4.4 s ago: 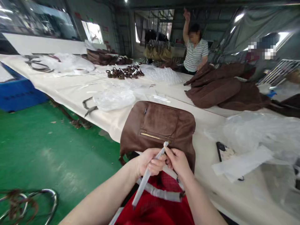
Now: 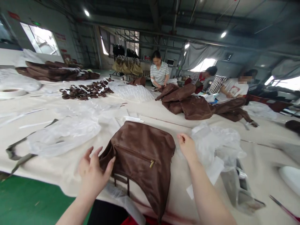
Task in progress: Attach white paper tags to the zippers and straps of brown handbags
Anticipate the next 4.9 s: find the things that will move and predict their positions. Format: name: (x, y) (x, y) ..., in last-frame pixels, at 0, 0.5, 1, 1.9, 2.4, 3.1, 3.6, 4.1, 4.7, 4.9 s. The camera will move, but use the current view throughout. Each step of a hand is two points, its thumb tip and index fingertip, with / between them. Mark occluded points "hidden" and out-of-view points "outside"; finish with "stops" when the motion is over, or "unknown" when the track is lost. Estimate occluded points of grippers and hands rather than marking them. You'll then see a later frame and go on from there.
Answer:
brown leather handbag: (141, 159) (143, 166) (145, 164) (140, 161) (139, 160) (142, 159) stops
left hand: (111, 156)/(99, 147) (112, 163)/(107, 163) (147, 165)/(148, 159) (145, 172)/(139, 177) (143, 174)/(139, 179) (145, 179)/(147, 182) (149, 176)/(153, 178) (147, 178)/(150, 174) (148, 182)/(151, 171) (148, 179)/(151, 171)
right hand: (178, 137)/(175, 136) (187, 160)/(183, 162) unknown

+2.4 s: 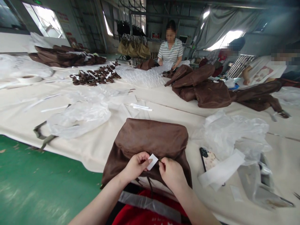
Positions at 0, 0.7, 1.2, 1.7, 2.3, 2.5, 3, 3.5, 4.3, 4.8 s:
small white paper tag: (152, 161) (158, 162) (157, 162) (156, 162) (158, 164) (157, 164) (159, 161) (160, 164) hidden hidden
left hand: (154, 160)/(150, 164) (155, 165)/(157, 167) (160, 162)/(163, 164) (157, 164)/(160, 161) (159, 168)/(162, 158) (158, 165)/(162, 158) (158, 163)/(161, 162) (152, 178)/(161, 169) unknown
right hand: (163, 163)/(162, 167) (165, 164)/(165, 168) (161, 170)/(160, 169) (160, 163)/(159, 167) (164, 160)/(162, 162) (165, 160)/(161, 160) (161, 162)/(159, 168) (161, 161)/(160, 170) (280, 186)/(274, 183) (292, 204)/(289, 206)

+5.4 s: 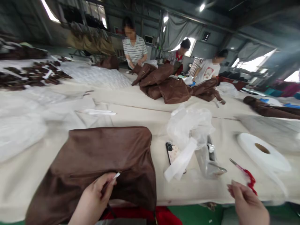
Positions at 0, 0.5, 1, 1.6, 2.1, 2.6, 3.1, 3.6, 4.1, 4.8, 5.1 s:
small white paper tag: (116, 176) (114, 179) (116, 180) (110, 187) (106, 189) (112, 182) (112, 184) (114, 190) (121, 179) (127, 167) (128, 167)
left hand: (114, 180)/(116, 177) (109, 184)/(112, 175) (112, 183)/(118, 180) (108, 193)/(114, 185) (106, 192)/(105, 196) (107, 192)/(114, 182) (108, 192)/(111, 183) (116, 178)/(117, 177) (121, 169)/(122, 169) (125, 170)/(120, 171) (126, 167)/(122, 166)
right hand: (227, 179)/(228, 181) (119, 176)/(122, 184) (117, 183)/(117, 187) (113, 186)/(113, 191) (111, 185)/(113, 190) (113, 184)/(119, 194) (113, 183)/(111, 191) (115, 190)/(113, 194) (130, 172)/(129, 174) (132, 170)/(133, 171) (132, 170)/(133, 172)

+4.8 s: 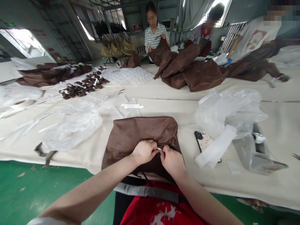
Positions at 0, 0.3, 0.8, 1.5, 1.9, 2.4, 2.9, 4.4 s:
left hand: (158, 151)/(154, 151) (158, 149)/(155, 148) (152, 139)/(152, 141) (157, 149)/(157, 150) (157, 150)/(158, 150) (153, 144)/(155, 140) (145, 159)/(140, 138) (108, 163)/(107, 162)
right hand: (163, 152)/(165, 153) (163, 153)/(164, 154) (162, 152)/(163, 152) (163, 150)/(162, 152) (162, 149)/(163, 151) (162, 153)/(161, 156) (157, 154)/(157, 155) (156, 172)/(151, 157)

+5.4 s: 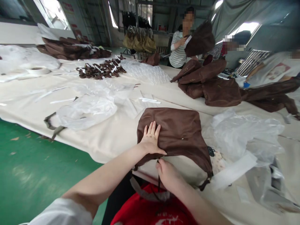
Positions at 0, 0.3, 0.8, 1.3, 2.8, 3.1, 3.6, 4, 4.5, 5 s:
brown leather handbag: (172, 134) (173, 137) (168, 129) (156, 130) (153, 130) stops
left hand: (166, 156)/(159, 126) (165, 153)/(159, 124) (148, 133)/(132, 122) (128, 138)/(118, 130) (159, 154)/(159, 132) (160, 154)/(159, 132) (155, 159)/(160, 135) (154, 160)/(159, 137) (159, 157)/(161, 137) (159, 156)/(161, 138)
right hand: (159, 164)/(156, 166) (149, 161)/(149, 164) (162, 136)/(162, 138) (161, 146)/(161, 149) (160, 163)/(162, 162) (163, 156)/(162, 159) (162, 158)/(162, 159) (159, 167)/(157, 167) (156, 169)/(155, 167) (162, 168)/(160, 170)

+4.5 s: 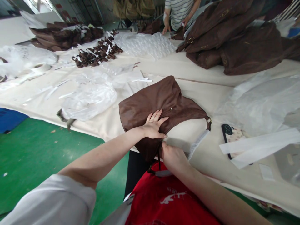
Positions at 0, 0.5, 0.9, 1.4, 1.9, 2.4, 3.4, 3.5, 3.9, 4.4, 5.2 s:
left hand: (166, 138)/(168, 118) (166, 138)/(168, 119) (167, 138)/(168, 120) (164, 135)/(168, 120) (153, 147)/(160, 130) (154, 146)/(160, 130) (153, 146)/(162, 130) (154, 144)/(164, 131) (164, 141)/(169, 126) (166, 136)/(170, 122) (167, 135)/(169, 122)
right hand: (164, 150)/(163, 148) (170, 149)/(168, 150) (162, 158)/(160, 160) (163, 144)/(163, 144) (160, 147)/(161, 148) (161, 146)/(162, 149) (159, 148)/(160, 151) (159, 149)/(160, 152) (158, 150)/(160, 152) (161, 146)/(162, 148) (159, 165)/(163, 162)

